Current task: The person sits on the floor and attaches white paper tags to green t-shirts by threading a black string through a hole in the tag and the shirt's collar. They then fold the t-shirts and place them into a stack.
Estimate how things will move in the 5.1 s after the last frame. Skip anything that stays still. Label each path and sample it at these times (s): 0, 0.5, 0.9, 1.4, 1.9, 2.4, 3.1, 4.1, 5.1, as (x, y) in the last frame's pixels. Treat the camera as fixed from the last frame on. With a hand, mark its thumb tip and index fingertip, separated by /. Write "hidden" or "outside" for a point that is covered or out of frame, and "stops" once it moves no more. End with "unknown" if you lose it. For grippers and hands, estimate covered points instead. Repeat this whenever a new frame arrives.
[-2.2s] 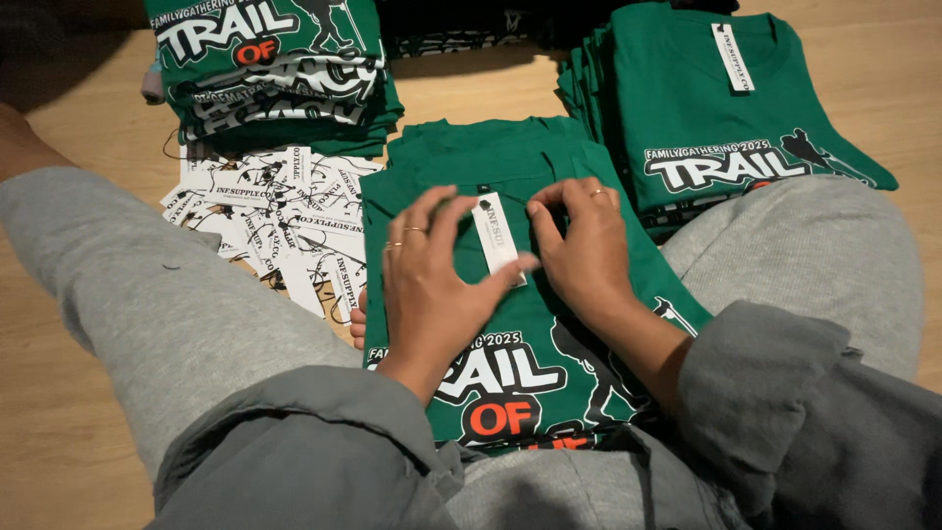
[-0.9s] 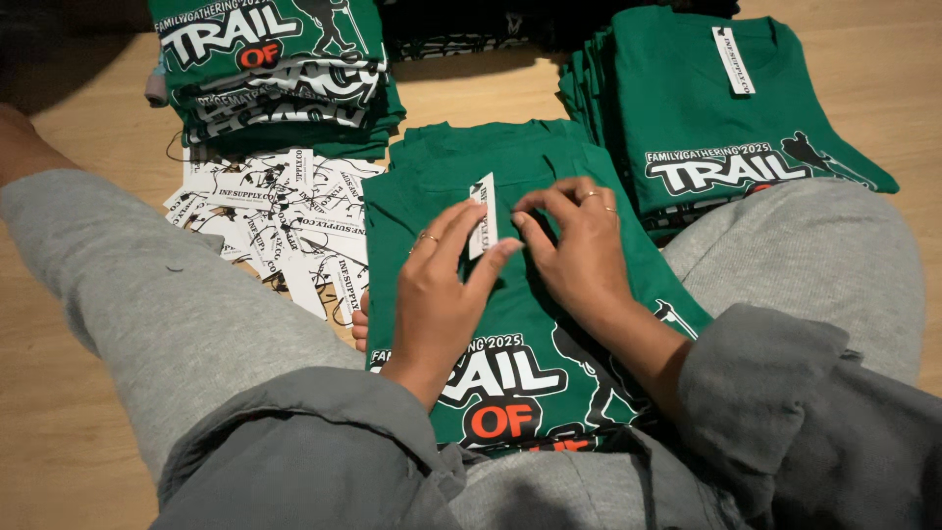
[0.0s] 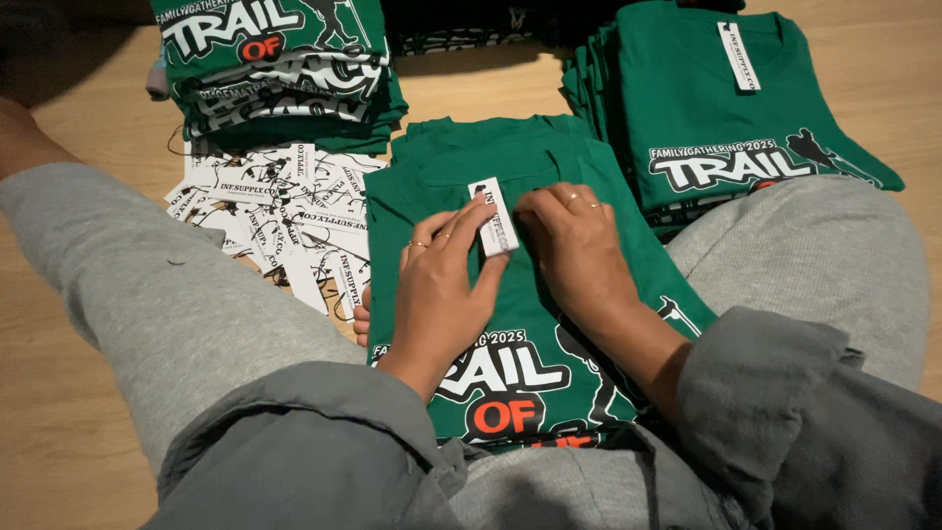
white paper tag with black string: (493, 218) (483, 203) (484, 203) (484, 202) (484, 201) (484, 201) (485, 201) (484, 199) (491, 213)
left hand: (497, 264)/(493, 210) (486, 233)/(489, 207) (488, 233)/(491, 208) (487, 231)/(490, 208) (488, 232)/(491, 209) (486, 231)/(491, 207) (485, 231)/(490, 207) (483, 228)/(490, 207) (507, 239)/(493, 205)
right hand: (524, 216)/(519, 216) (498, 247)/(512, 237) (488, 253)/(514, 253) (504, 254)/(530, 186) (568, 215)/(579, 189) (526, 205)/(525, 203) (497, 247)/(513, 233) (489, 256)/(507, 225) (496, 256)/(497, 237)

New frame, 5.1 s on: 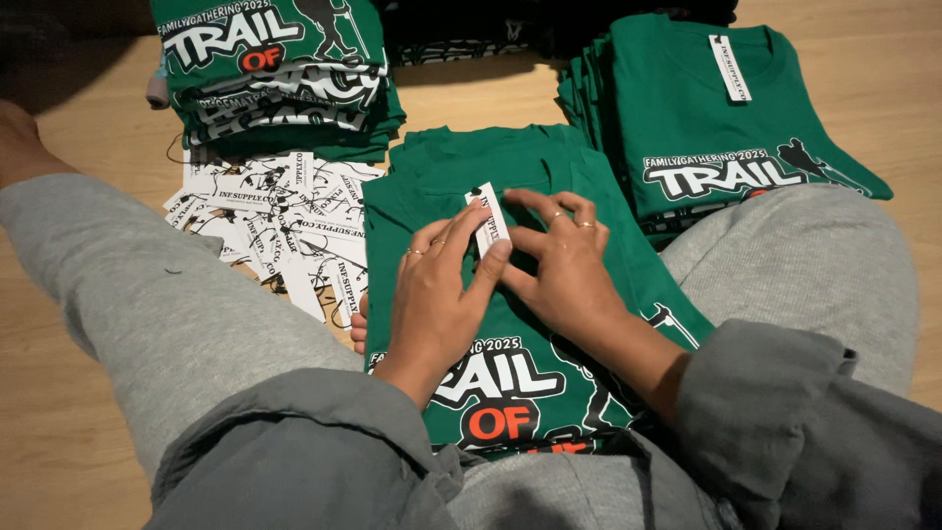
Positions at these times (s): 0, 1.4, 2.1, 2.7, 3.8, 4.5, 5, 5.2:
left hand: (504, 247)/(490, 213) (521, 274)/(492, 219) (484, 234)/(491, 212) (478, 233)/(490, 210) (492, 240)/(480, 218) (488, 246)/(473, 213) stops
right hand: (494, 263)/(494, 245) (547, 235)/(524, 186) (539, 246)/(492, 221) (540, 248)/(489, 222) (541, 237)/(505, 231) (540, 248)/(501, 231) stops

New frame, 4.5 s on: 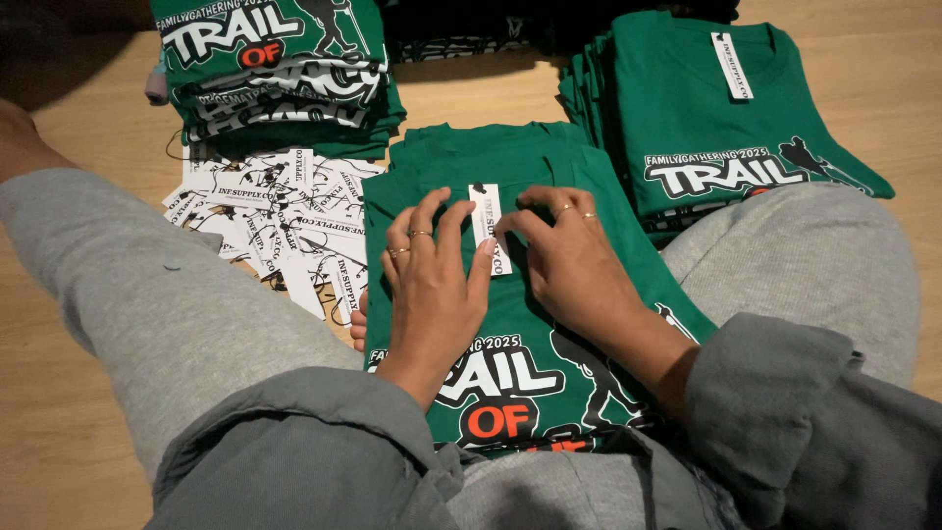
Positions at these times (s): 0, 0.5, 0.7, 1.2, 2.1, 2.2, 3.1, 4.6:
left hand: (487, 245)/(472, 212) (488, 249)/(475, 221) (489, 249)/(476, 218) (488, 249)/(475, 219) (484, 251)/(474, 219) (487, 249)/(476, 219) (515, 272)/(480, 219) (452, 236)/(460, 213)
right hand: (539, 247)/(501, 230) (535, 250)/(501, 228) (534, 251)/(498, 223) (533, 252)/(497, 227) (536, 254)/(489, 212) (536, 253)/(492, 234) (542, 253)/(497, 221) (552, 232)/(532, 188)

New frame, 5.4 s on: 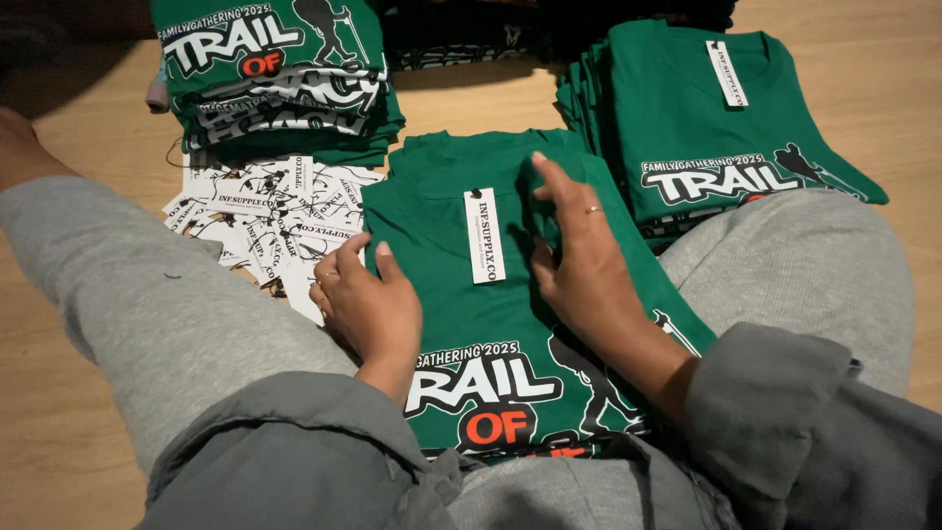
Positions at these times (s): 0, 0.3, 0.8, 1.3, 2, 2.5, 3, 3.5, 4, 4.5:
white paper tag with black string: (484, 236) (484, 236) (484, 236) (485, 236) (483, 236) (498, 218) (508, 218) (512, 214) (536, 203) (550, 159)
folded green printed t-shirt: (514, 315) (514, 315) (514, 316) (512, 316) (509, 313) (522, 295) (532, 291) (532, 288) (547, 273) (565, 221)
left hand: (386, 254)/(370, 246) (392, 247)/(373, 251) (388, 240)/(353, 246) (378, 240)/(361, 246) (386, 242)/(369, 252) (401, 229)/(367, 223) (420, 246)/(389, 249) (410, 234)/(369, 205) (446, 231)/(414, 239) (463, 213)/(427, 157)
right hand: (545, 249)/(539, 158) (583, 224)/(628, 157) (579, 230)/(653, 147) (550, 218)/(588, 167) (558, 219)/(596, 206) (583, 180)/(598, 173) (581, 215)/(593, 217) (600, 239)/(608, 178) (611, 225)/(605, 182) (628, 200)/(614, 154)

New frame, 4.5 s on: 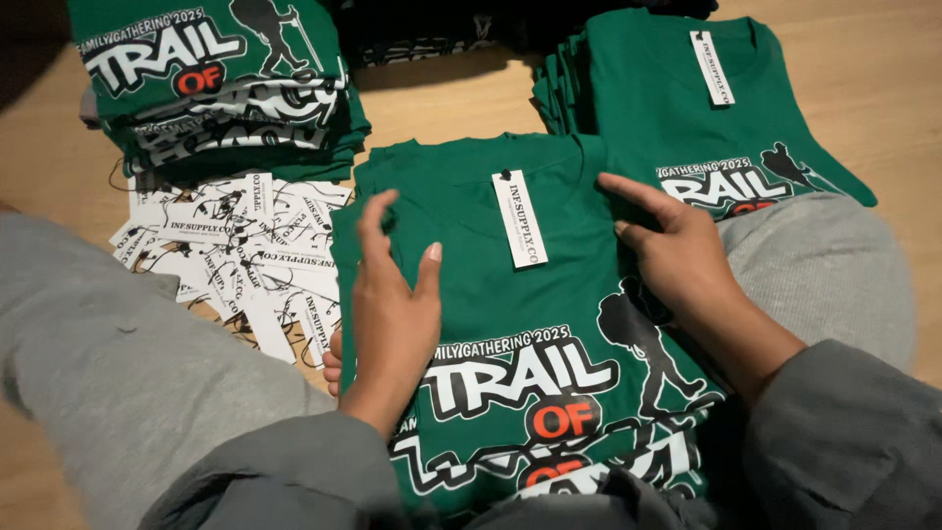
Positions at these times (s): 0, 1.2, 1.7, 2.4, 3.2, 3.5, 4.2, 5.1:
white paper tag with black string: (520, 218) (539, 120) (549, 115) (726, 63) stops
folded green printed t-shirt: (537, 299) (559, 195) (558, 194) (727, 134) stops
folded green printed t-shirt: hidden hidden hidden (489, 372) (503, 351) stops
left hand: (430, 260)/(387, 201) (497, 200)/(452, 132) (503, 247)/(453, 162) (398, 289)/(315, 296) (426, 263)/(330, 258) (468, 254)/(458, 210) (484, 304)/(471, 258) (466, 288)/(458, 251)
right hand: (609, 231)/(593, 181) (645, 117)/(641, 43) (660, 177)/(635, 133) (539, 259)/(582, 224) (547, 278)/(608, 256) (494, 252)/(487, 200) (502, 298)/(478, 257) (504, 297)/(475, 245)

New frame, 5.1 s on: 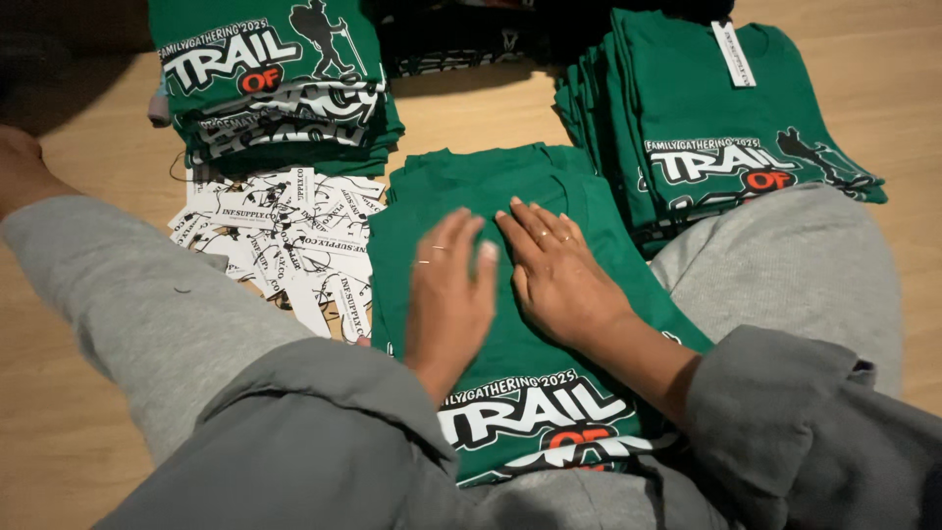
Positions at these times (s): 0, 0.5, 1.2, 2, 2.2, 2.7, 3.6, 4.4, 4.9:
white paper tag with black string: hidden hidden (303, 265) (451, 242) (453, 243) (461, 236) (507, 197) (475, 316) (478, 321)
left hand: (488, 253)/(481, 219) (351, 296)/(338, 281) (320, 251)/(310, 250) (492, 255)/(485, 237) (493, 250)/(485, 239) (493, 248)/(477, 244) (396, 227)/(415, 250) (520, 230)/(505, 255) (497, 241)/(495, 282)
right hand: (521, 268)/(496, 219) (520, 263)/(497, 216) (521, 258)/(500, 217) (498, 273)/(486, 234) (499, 271)/(489, 247) (498, 273)/(499, 261) (532, 231)/(533, 219) (528, 237)/(510, 217) (504, 268)/(502, 258)

